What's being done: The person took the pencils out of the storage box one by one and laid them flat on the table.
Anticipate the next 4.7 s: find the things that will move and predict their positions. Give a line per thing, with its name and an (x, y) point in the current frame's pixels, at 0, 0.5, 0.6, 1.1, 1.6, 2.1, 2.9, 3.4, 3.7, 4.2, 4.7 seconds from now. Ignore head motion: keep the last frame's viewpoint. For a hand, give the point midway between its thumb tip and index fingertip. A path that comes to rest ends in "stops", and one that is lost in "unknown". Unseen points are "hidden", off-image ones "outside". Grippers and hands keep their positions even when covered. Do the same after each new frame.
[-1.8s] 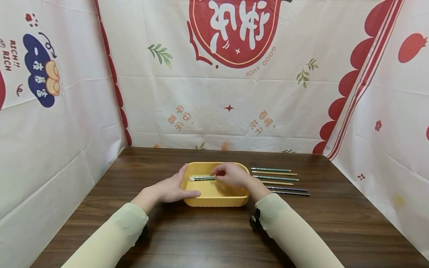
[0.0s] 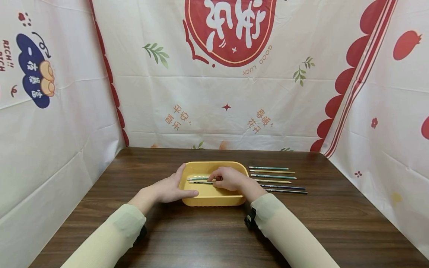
black pencil: (210, 183) (211, 184) (211, 184) (212, 181) (213, 174) (230, 171) (277, 178) (284, 194) stops
right hand: (219, 184) (219, 184) (220, 183) (216, 181) (218, 175) (235, 171) (283, 181) (287, 195) (284, 196) stops

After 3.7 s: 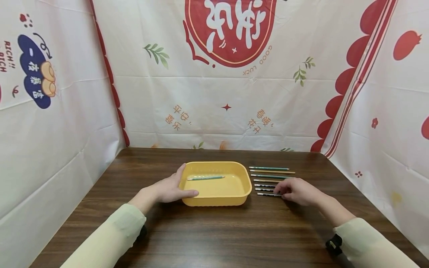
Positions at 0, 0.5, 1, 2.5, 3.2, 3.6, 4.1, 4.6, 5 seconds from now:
right hand: (284, 196) (283, 196) (283, 196) (251, 180) (218, 177) (214, 178) (214, 182) stops

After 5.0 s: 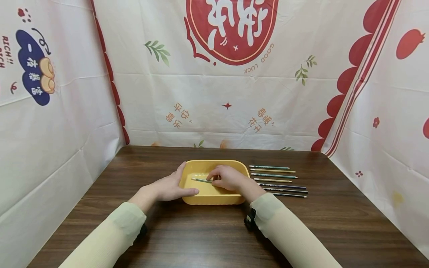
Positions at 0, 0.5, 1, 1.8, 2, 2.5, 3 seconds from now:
teal pencil: (210, 182) (211, 182) (212, 178) (236, 169) (249, 172) (275, 181) (283, 200)
right hand: (217, 182) (218, 183) (218, 180) (242, 169) (253, 172) (281, 182) (287, 201)

